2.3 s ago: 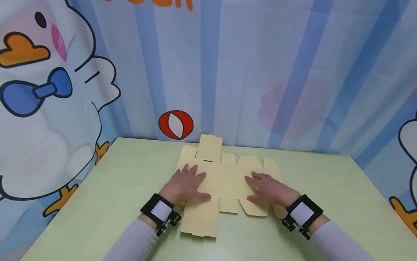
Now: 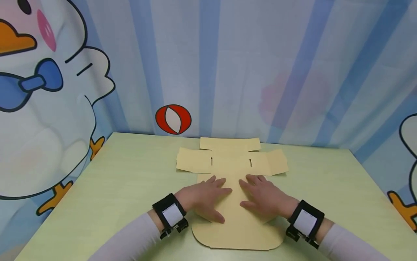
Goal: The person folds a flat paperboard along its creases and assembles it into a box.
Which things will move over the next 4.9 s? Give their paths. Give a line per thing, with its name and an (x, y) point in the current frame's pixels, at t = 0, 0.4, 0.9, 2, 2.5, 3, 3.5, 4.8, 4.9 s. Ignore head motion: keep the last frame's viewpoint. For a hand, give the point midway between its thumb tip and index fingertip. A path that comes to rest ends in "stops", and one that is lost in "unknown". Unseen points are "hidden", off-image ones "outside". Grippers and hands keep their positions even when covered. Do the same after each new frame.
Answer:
tan paperboard box blank: (233, 186) (234, 183) (234, 183) (234, 183) (234, 180) (235, 178) (233, 174) stops
right hand: (239, 187) (240, 187) (248, 165) (257, 153) (260, 148) (263, 145) (264, 145) (264, 150) (264, 150)

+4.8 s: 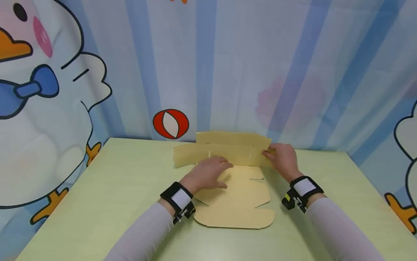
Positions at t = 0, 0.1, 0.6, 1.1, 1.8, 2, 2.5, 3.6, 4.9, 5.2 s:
left hand: (228, 174) (230, 164) (233, 137) (227, 143) (227, 150) stops
right hand: (261, 153) (262, 154) (261, 154) (259, 149) (260, 149) (260, 149) (260, 149) (249, 156) (244, 154) (245, 153)

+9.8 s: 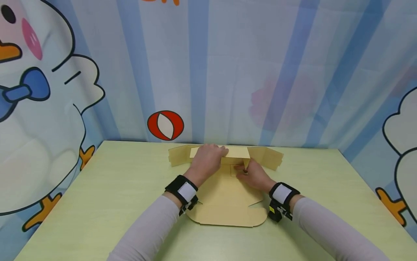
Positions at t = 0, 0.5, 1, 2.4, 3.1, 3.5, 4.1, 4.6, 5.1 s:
right hand: (235, 166) (237, 169) (246, 171) (259, 155) (260, 161) (259, 163) (253, 164) (248, 165) (243, 166)

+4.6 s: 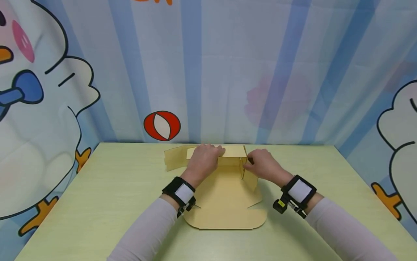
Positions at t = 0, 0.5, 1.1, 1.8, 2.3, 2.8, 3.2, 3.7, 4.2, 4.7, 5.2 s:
right hand: (245, 164) (240, 164) (241, 169) (237, 166) (238, 162) (241, 160) (242, 159) (241, 158) (241, 157) (241, 157) (239, 151)

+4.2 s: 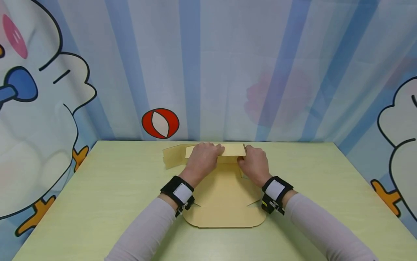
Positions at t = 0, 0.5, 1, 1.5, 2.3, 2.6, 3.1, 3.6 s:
tan paperboard box blank: (222, 178) (222, 179) (223, 179) (223, 179) (232, 177) stops
left hand: (218, 150) (218, 150) (217, 151) (218, 150) (207, 153) (208, 153) (211, 153) (214, 153)
right hand: (241, 155) (240, 154) (238, 149) (231, 150) (241, 148) (237, 148) (229, 148) (229, 149)

